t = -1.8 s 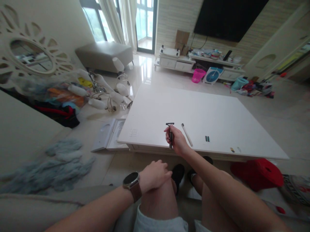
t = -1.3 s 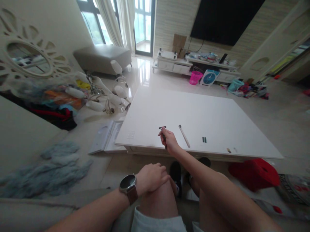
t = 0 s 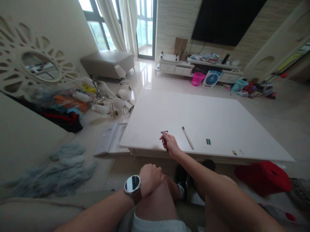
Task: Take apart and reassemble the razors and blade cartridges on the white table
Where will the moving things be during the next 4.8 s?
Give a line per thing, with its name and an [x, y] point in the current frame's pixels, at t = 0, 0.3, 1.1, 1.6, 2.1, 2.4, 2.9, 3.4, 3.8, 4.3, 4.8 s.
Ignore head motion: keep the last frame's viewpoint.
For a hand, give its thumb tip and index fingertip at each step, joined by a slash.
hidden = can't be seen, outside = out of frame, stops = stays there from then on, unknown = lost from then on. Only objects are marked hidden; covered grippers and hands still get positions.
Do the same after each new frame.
black and silver razor handle: [166, 142] [165, 143] [165, 142] [165, 140] [166, 140] [165, 140] [166, 140] [167, 139] [166, 141] [159, 143] [168, 136]
green and black blade cartridge: [164, 131] [164, 132] [164, 132] [164, 131] [165, 129] [164, 130] [164, 130] [164, 129] [169, 129] [174, 129] [174, 129]
left hand: [166, 175]/[159, 175] [171, 176]/[165, 175] [170, 179]/[164, 175] [171, 180]/[165, 176] [170, 180]/[165, 177] [169, 180]/[164, 177] [169, 180]/[164, 177] [169, 181]/[164, 178] [171, 181]/[166, 178] stops
right hand: [163, 131]/[161, 139] [163, 131]/[161, 138] [162, 131]/[160, 138] [162, 132]/[160, 139] [164, 132]/[160, 135] [163, 132]/[161, 137] [164, 132]/[160, 135] [164, 131]/[161, 136] [164, 132]/[162, 137] [156, 144]/[158, 147] [165, 135]/[166, 139]

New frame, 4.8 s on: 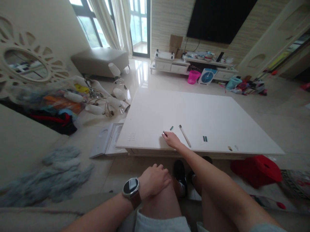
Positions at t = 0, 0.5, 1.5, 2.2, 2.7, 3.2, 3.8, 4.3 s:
black and silver razor handle: [166, 135] [160, 135] [158, 137] stops
green and black blade cartridge: [171, 128] [171, 128] [171, 128] [170, 134] [162, 147] [164, 144] [163, 143] [160, 143]
white toothbrush: [185, 136] [185, 136] [185, 136] [185, 136] [185, 136] [185, 136] [177, 131] [169, 139]
left hand: [170, 180]/[166, 176] [170, 179]/[166, 175] [167, 180]/[163, 176] [169, 159]/[168, 160] [164, 146]/[162, 146] [163, 147]/[163, 145] [163, 146]/[162, 146] [161, 144]/[161, 144]
right hand: [163, 134]/[163, 138] [159, 136]/[158, 134] [160, 130]/[161, 130] [171, 135]/[169, 136] [165, 149]/[162, 150] [186, 136]/[188, 133] [181, 134]/[178, 132] [169, 138]/[172, 144]

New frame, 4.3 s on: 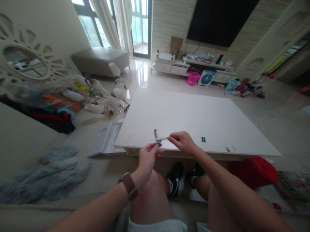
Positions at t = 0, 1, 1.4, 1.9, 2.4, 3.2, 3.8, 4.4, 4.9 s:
white toothbrush: [167, 138] [170, 135] [168, 141] [173, 131] [171, 139] [169, 139] [170, 142] [170, 141] [170, 137]
right hand: [167, 138]/[171, 143] [169, 136]/[173, 139] [168, 138]/[171, 141] [172, 133]/[176, 137] [162, 147]/[163, 147] [169, 140]/[172, 145] [170, 140]/[174, 144] stops

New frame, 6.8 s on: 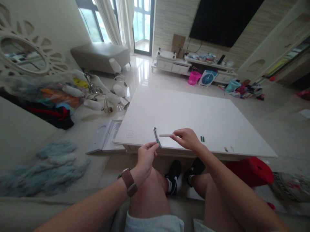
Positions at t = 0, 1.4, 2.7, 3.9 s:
white toothbrush: [171, 135] [170, 138] [171, 139] [170, 142]

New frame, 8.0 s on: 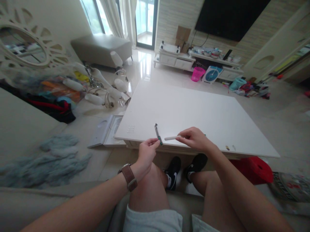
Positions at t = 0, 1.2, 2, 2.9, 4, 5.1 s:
white toothbrush: [176, 137] [170, 137] [170, 144] [171, 137] [173, 131] [169, 140]
right hand: [174, 139]/[181, 144] [165, 142]/[165, 143] [168, 146]/[164, 140] [172, 135]/[172, 137] [172, 133]/[173, 135] [170, 140]/[174, 144]

